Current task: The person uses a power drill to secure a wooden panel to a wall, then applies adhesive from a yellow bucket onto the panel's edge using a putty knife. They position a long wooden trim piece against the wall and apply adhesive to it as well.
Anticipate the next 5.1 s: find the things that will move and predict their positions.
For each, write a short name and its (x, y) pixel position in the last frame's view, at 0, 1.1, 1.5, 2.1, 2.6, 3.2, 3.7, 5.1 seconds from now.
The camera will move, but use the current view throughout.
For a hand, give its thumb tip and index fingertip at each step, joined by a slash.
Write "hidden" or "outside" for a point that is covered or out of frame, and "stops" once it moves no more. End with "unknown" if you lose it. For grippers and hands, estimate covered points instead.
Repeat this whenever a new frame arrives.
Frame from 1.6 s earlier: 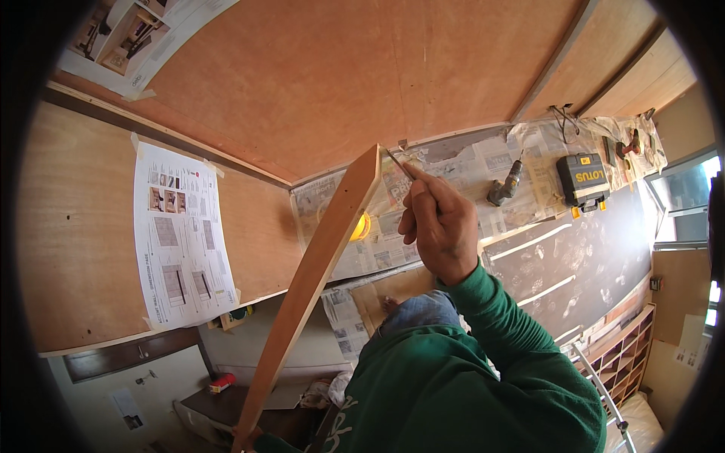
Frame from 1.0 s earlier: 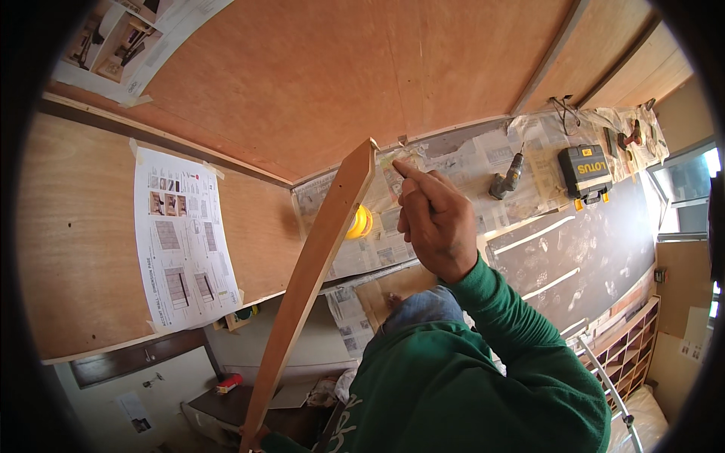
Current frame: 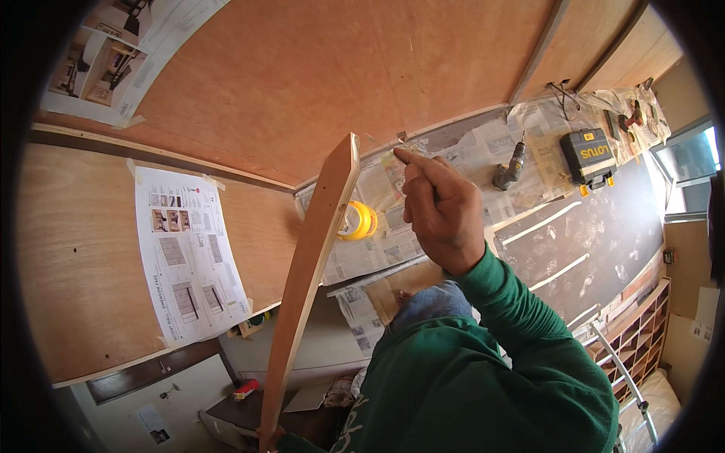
long wooden trim strip: (300, 289) (305, 293) (305, 294) (300, 293) (305, 294) (293, 294) (299, 296) (304, 303)
flat dark adhesive spreader stick: (397, 153) (406, 153) (396, 160) (388, 178) (385, 175) (364, 198) (378, 167) (389, 163)
right hand: (416, 172)/(402, 155) (420, 174)/(412, 159) (416, 180)/(409, 164) (409, 195)/(399, 181) (403, 194)/(396, 174) (384, 213)/(377, 191) (397, 182)/(389, 170) (405, 173)/(396, 168)

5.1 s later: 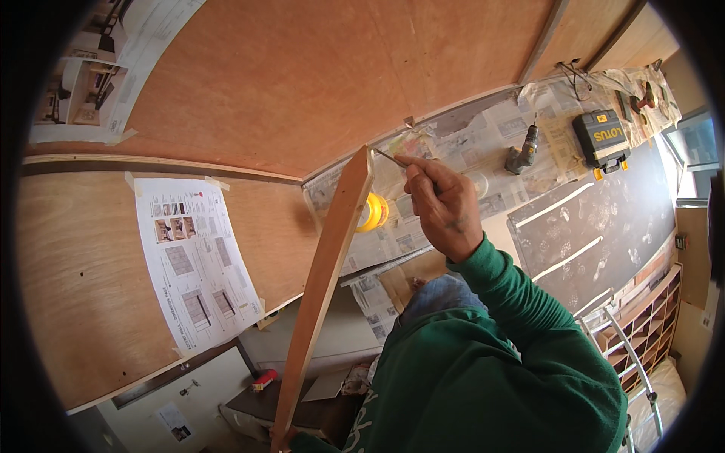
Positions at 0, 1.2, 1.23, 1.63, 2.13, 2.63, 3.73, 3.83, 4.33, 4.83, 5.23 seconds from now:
long wooden trim strip: (317, 296) (321, 315) (322, 315) (341, 313) (341, 313) (343, 315) (345, 323) hidden hidden hidden hidden
flat dark adhesive spreader stick: (395, 161) (399, 169) (398, 170) (401, 168) (404, 166) (402, 170) (421, 149) (421, 149) (411, 174) (409, 175) (415, 168)
left hand: (275, 423)/(273, 432) outside/(252, 452) outside outside/(254, 451) stops
right hand: (414, 172)/(404, 165) (422, 169)/(413, 166) (421, 169)/(411, 166) (418, 160)/(409, 155) (422, 156)/(411, 153) (421, 159)/(410, 155) (438, 138)/(430, 134) (441, 138)/(432, 134) (432, 162)/(422, 157) (428, 165)/(421, 159) (433, 157)/(425, 153)

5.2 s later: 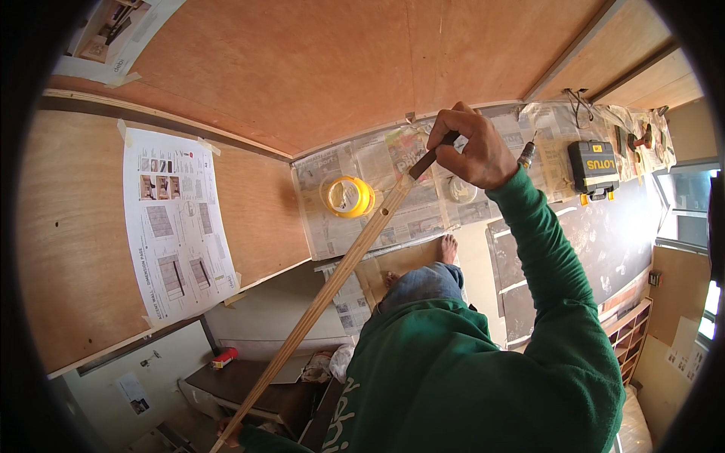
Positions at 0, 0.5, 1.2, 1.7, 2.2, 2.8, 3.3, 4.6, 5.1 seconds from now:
long wooden trim strip: hidden hidden hidden hidden hidden (341, 350) (315, 362) (339, 336) (338, 336)
flat dark adhesive spreader stick: (428, 160) (438, 153) (427, 160) (437, 148) (432, 149) (372, 177) (352, 201) (380, 194) (380, 191)
right hand: (448, 152)/(440, 147) (459, 146)/(451, 139) (449, 152)/(442, 146) (456, 141)/(450, 134) (453, 144)/(448, 139) (371, 175)/(374, 173) (348, 193)/(351, 190) (391, 186)/(384, 185) (391, 180)/(385, 179)

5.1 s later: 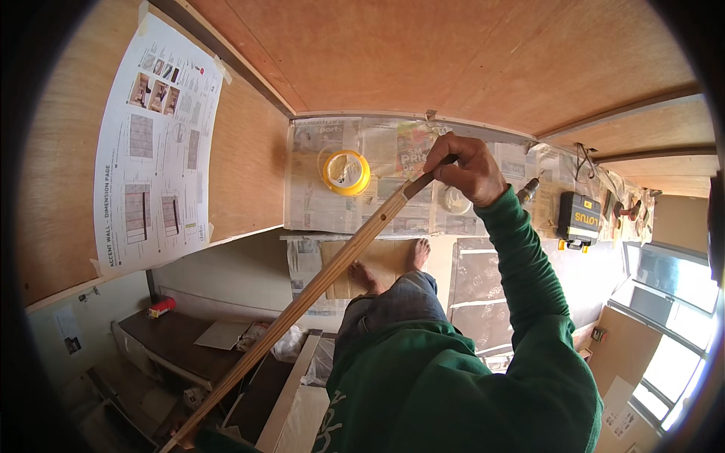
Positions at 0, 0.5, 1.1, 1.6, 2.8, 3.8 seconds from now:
flat dark adhesive spreader stick: (425, 180) (424, 180) (433, 177) (430, 176) (438, 172) (448, 172)
left hand: (175, 420)/(181, 430) (176, 422)/(181, 431) (169, 415)/(177, 423) (169, 413)/(176, 422) (163, 411)/(167, 420) (163, 424)/(166, 424)
right hand: (442, 173)/(434, 170) (440, 174)/(432, 170) (452, 171)/(443, 167) (448, 171)/(440, 164) (453, 168)/(446, 162) (464, 167)/(456, 164)

